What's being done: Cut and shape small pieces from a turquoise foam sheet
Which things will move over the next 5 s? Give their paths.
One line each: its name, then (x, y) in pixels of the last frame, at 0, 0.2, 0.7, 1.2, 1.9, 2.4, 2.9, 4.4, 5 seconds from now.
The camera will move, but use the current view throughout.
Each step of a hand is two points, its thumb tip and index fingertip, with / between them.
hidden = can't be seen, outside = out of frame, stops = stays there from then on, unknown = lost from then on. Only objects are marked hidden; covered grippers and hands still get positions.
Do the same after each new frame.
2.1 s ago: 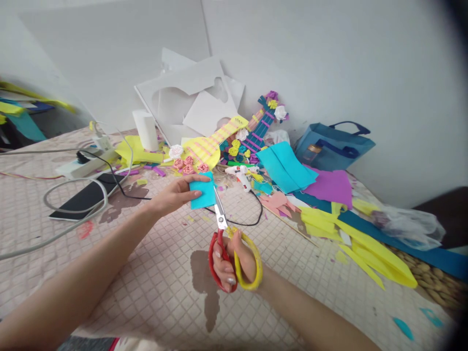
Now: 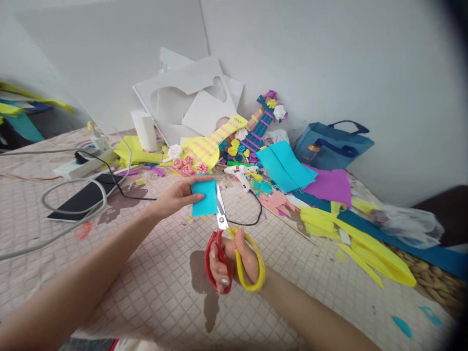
red and yellow handled scissors: (226, 232) (227, 232) (227, 230) (228, 231) (228, 228) (229, 228) (229, 228) (247, 215) (250, 214)
folded turquoise sheet: (205, 198) (206, 200) (207, 200) (206, 201) (207, 203) (208, 205) (209, 206) (218, 221) (219, 220)
left hand: (204, 197)/(213, 180) (206, 199)/(216, 182) (206, 201)/(216, 182) (206, 201)/(215, 182) (208, 204)/(217, 184) (209, 206)/(219, 186) (208, 205)/(211, 200) unknown
right hand: (243, 225)/(216, 256) (244, 224)/(216, 255) (243, 225)/(219, 253) (244, 225)/(218, 254) (244, 223)/(221, 251) (245, 221)/(219, 250) (243, 222)/(220, 248) (227, 226)/(235, 224) (229, 225)/(238, 222)

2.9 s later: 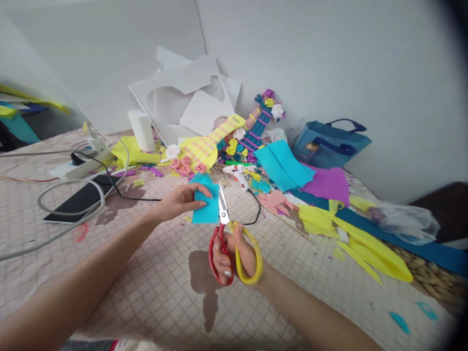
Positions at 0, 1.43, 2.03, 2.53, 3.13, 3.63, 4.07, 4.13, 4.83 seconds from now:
red and yellow handled scissors: (227, 227) (246, 214) (249, 213) (247, 212) (250, 213) (249, 214) (254, 212) (253, 212) (251, 209)
folded turquoise sheet: (207, 206) (216, 221) (217, 220) (217, 223) (219, 225) (218, 226) (223, 219) (222, 217) (217, 230)
small turquoise square: hidden hidden hidden hidden (208, 200) (201, 188) stops
right hand: (241, 221)/(219, 248) (225, 226)/(234, 224) (228, 225)/(236, 221) (228, 224)/(235, 222) (230, 222)/(238, 222) (230, 222)/(238, 222) (232, 220)/(241, 220) stops

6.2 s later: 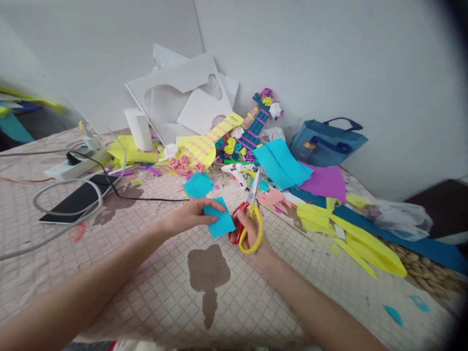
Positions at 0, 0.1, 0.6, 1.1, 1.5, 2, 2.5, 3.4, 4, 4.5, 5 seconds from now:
red and yellow handled scissors: (251, 208) (251, 208) (253, 208) (254, 209) (244, 214) (221, 232) stops
folded turquoise sheet: (220, 218) (220, 219) (224, 216) (224, 215) (214, 199) (200, 187) stops
left hand: (219, 220)/(224, 213) (219, 221)/(225, 213) (220, 220)/(229, 205) (220, 217)/(227, 208) (210, 196)/(213, 192) (197, 182)/(200, 179) (195, 182)/(199, 178) (196, 179)/(203, 173) (200, 187)/(204, 171) stops
right hand: (237, 211)/(238, 218) (233, 215)/(237, 218) (235, 216)/(243, 216) (234, 216)/(242, 216) (247, 212)/(229, 224) (237, 224)/(210, 257) (237, 221)/(211, 255) (235, 223)/(210, 255) (238, 223)/(211, 256) (238, 224)/(215, 254) (239, 227)/(217, 254)

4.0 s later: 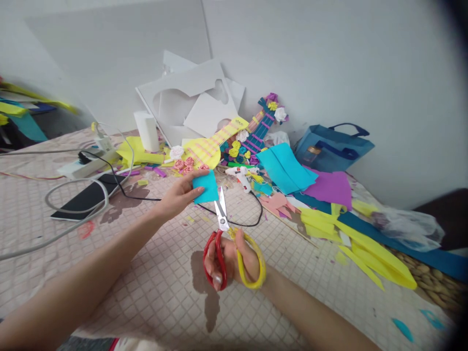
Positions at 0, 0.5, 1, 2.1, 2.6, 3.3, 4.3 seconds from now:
folded turquoise sheet: (205, 187) (206, 187) (205, 186) (206, 191) (206, 191) (207, 191) (209, 197)
left hand: (205, 189)/(209, 173) (206, 190)/(209, 173) (203, 189)/(207, 171) (206, 193)/(211, 174) (206, 193)/(211, 174) (206, 194)/(211, 173) (209, 199)/(215, 178)

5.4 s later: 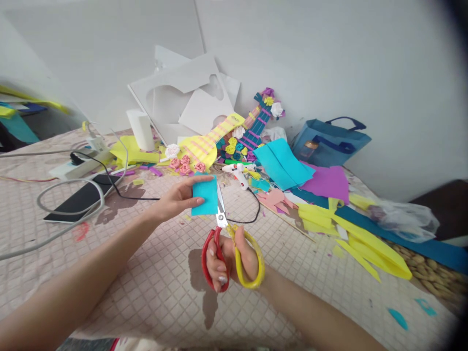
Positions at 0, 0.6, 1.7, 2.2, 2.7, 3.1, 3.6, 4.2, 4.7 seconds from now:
red and yellow handled scissors: (225, 230) (226, 229) (229, 226) (229, 225) (229, 225) (228, 225) (249, 211) stops
folded turquoise sheet: (205, 198) (206, 198) (208, 204) (208, 205) (207, 204) (207, 206) (205, 211) (212, 229) (215, 223)
left hand: (204, 201)/(213, 180) (204, 202)/(211, 194) (207, 209)/(216, 201) (208, 209)/(216, 201) (208, 209)/(216, 201) (208, 209)/(216, 202) (210, 209)/(217, 207) (219, 221)/(225, 200) (221, 218)/(216, 213)
right hand: (244, 222)/(215, 254) (244, 223)/(218, 252) (245, 218)/(220, 247) (246, 218)/(222, 248) (245, 218)/(221, 246) (243, 219)/(220, 245) (236, 212)/(236, 224) (230, 218)/(237, 219) (237, 211)/(237, 219)

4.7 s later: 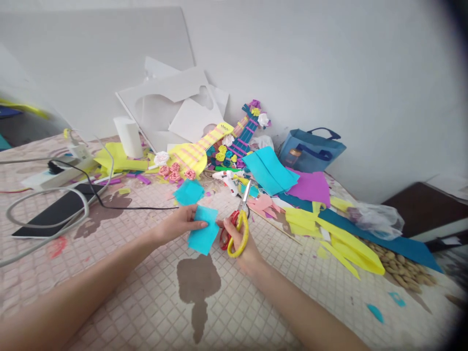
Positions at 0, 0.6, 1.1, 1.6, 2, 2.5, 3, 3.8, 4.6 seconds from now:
red and yellow handled scissors: (241, 216) (240, 218) (242, 217) (241, 214) (232, 217) (230, 216) (244, 213) stops
folded turquoise sheet: (204, 231) (212, 232) (214, 230) (202, 238) (202, 248) (205, 243) (218, 223) stops
small turquoise square: hidden (188, 210) (191, 193) stops
left hand: (210, 225)/(206, 220) (196, 207)/(192, 204) (195, 178)/(186, 182) (211, 231)/(209, 234) (214, 231)/(211, 237) (207, 234)/(214, 220) (210, 214)/(217, 199) (213, 216)/(210, 199) (210, 212)/(207, 219)
right hand: (226, 218)/(227, 226) (219, 226)/(229, 225) (220, 225)/(230, 225) (231, 213)/(226, 225) (216, 232)/(223, 228) (220, 225)/(221, 230) (225, 222)/(234, 222) (225, 222)/(233, 224) (222, 224)/(230, 226)

